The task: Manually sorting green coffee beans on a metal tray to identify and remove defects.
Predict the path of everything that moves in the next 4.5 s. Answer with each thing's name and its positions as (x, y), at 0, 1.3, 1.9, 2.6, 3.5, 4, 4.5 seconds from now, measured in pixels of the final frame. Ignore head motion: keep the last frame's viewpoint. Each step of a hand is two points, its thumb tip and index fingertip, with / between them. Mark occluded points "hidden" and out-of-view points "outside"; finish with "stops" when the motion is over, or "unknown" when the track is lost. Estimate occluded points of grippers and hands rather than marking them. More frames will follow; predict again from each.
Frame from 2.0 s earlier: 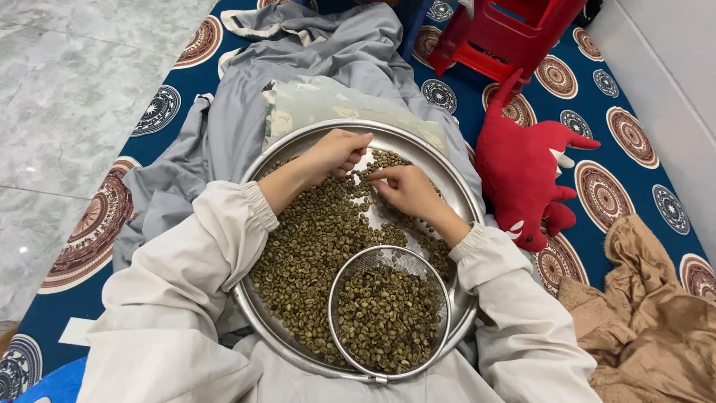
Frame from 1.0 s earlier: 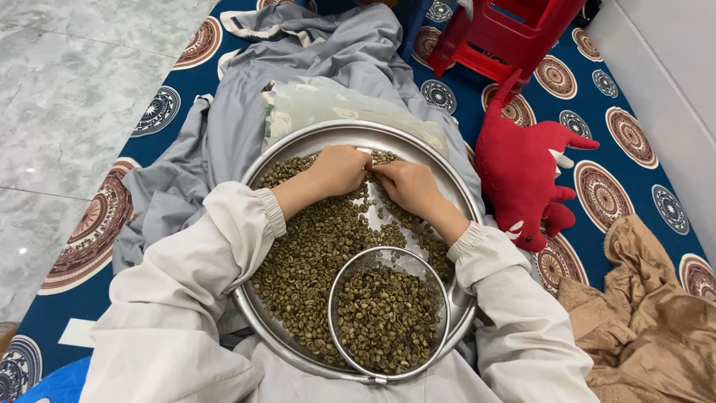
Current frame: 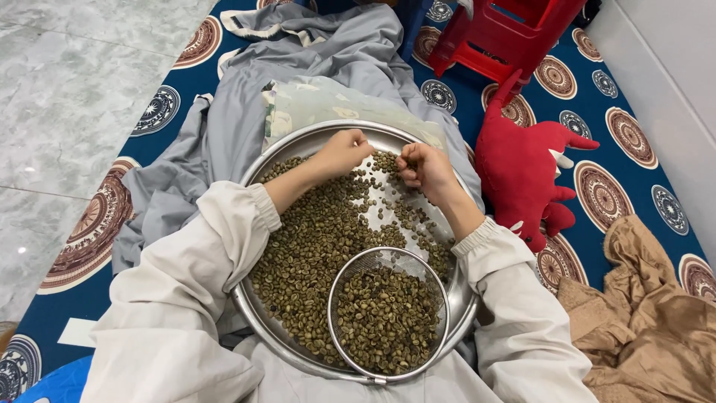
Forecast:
left hand: (368, 150)/(364, 154) (357, 162)/(357, 162) (369, 168)/(366, 166) (360, 171)/(362, 168) (356, 148)/(358, 146) (372, 153)/(370, 156) (367, 163)/(371, 163)
right hand: (411, 154)/(406, 152) (398, 156)/(401, 160) (400, 181)/(396, 176) (393, 182)/(395, 178) (395, 178)/(394, 178) (396, 167)/(393, 168) (401, 169)/(391, 160)

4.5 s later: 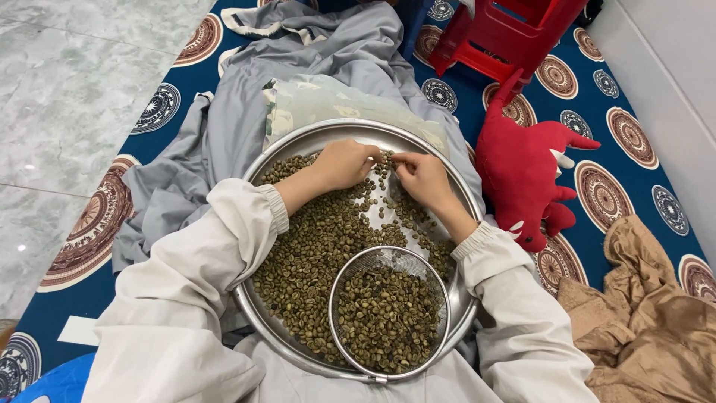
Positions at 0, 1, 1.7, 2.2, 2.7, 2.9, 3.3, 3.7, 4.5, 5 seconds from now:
left hand: (368, 162)/(372, 162) (367, 171)/(367, 169) (370, 170)/(376, 169) (371, 171)/(369, 173) (369, 173)/(367, 170) (370, 174)/(368, 170) (368, 149)/(368, 148) (374, 153)/(372, 162) (383, 175)/(385, 171) (378, 169)/(382, 165)
right hand: (403, 168)/(393, 159) (390, 178)/(381, 172) (411, 148)/(415, 154) (402, 163)/(397, 157) (391, 169)/(392, 167) (391, 168)/(392, 166) (422, 152)/(414, 151) (413, 175)/(412, 171) (418, 169)/(410, 162) (396, 169)/(396, 168)

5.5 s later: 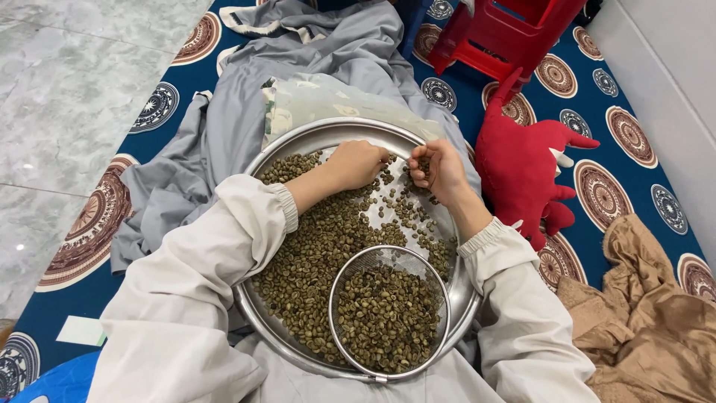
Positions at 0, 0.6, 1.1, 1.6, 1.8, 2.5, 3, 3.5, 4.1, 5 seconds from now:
left hand: (380, 166)/(381, 164) (379, 167)/(380, 167) (387, 153)/(381, 156) (378, 132)/(363, 137) (383, 141)/(372, 147) (391, 187)/(391, 184) (386, 186)/(381, 182) (371, 134)/(361, 139) (379, 139)/(378, 145) (369, 150)/(369, 144)
right hand: (428, 143)/(415, 152) (390, 174)/(388, 168) (421, 145)/(426, 152) (402, 175)/(395, 171) (400, 173)/(396, 168) (413, 186)/(406, 180) (404, 173)/(404, 171) (407, 157)/(401, 153) (396, 160)/(398, 163) (387, 170)/(382, 166)

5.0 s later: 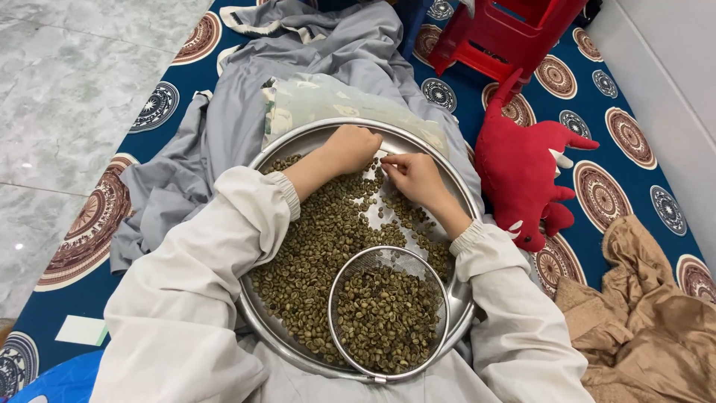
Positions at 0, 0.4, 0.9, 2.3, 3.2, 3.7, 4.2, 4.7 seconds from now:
round metal tray: (358, 247) (358, 247) (358, 247) (361, 252) (361, 252) (362, 252) (364, 251) (376, 253)
left hand: (369, 149)/(368, 143) (358, 104)/(348, 108) (370, 100)/(356, 119) (246, 167)/(254, 142) (246, 173)/(258, 148) (258, 180)/(262, 151) (264, 179)/(267, 153) (266, 180)/(271, 156)
right hand: (387, 169)/(381, 164) (414, 148)/(401, 143) (433, 206)/(412, 237) (316, 162)/(311, 144) (343, 188)/(338, 190) (397, 232)/(388, 229) (312, 223)/(313, 218) (306, 227)/(309, 223)

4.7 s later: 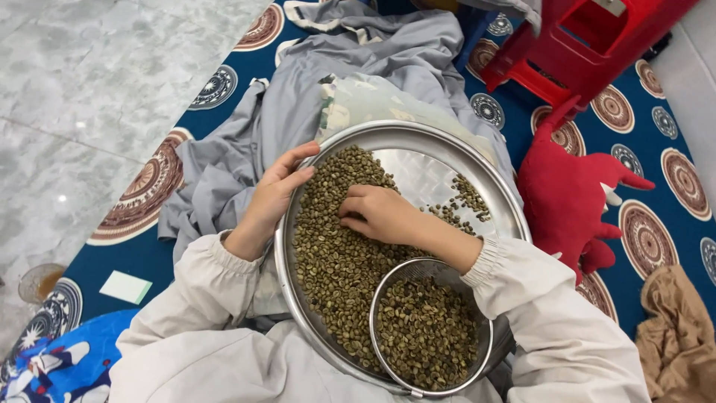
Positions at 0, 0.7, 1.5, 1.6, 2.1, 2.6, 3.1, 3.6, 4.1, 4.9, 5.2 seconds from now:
right hand: (344, 220)/(346, 217) (343, 225)/(336, 224) (335, 222)/(331, 216) (331, 224)/(330, 220) (354, 210)/(352, 206) (348, 248)/(343, 242) (378, 191)/(367, 199) (357, 205)/(356, 204) (354, 208)/(351, 206) (342, 221)/(340, 220) (350, 212)/(344, 209)

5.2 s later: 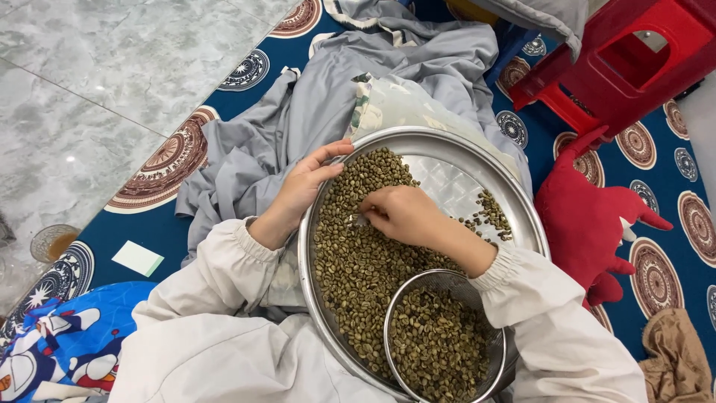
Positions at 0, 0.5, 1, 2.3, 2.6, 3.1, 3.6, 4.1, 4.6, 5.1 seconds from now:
handful of coffee beans: hidden (363, 221) (350, 212) hidden hidden hidden hidden hidden hidden hidden
right hand: (370, 215)/(364, 211) (353, 227)/(354, 225) (336, 221)/(330, 218) (333, 222)/(328, 218) (331, 219)/(330, 214) (363, 198)/(344, 204) (392, 224)/(382, 219) (387, 220)/(380, 219) (445, 298)/(425, 302) (377, 171)/(391, 145)

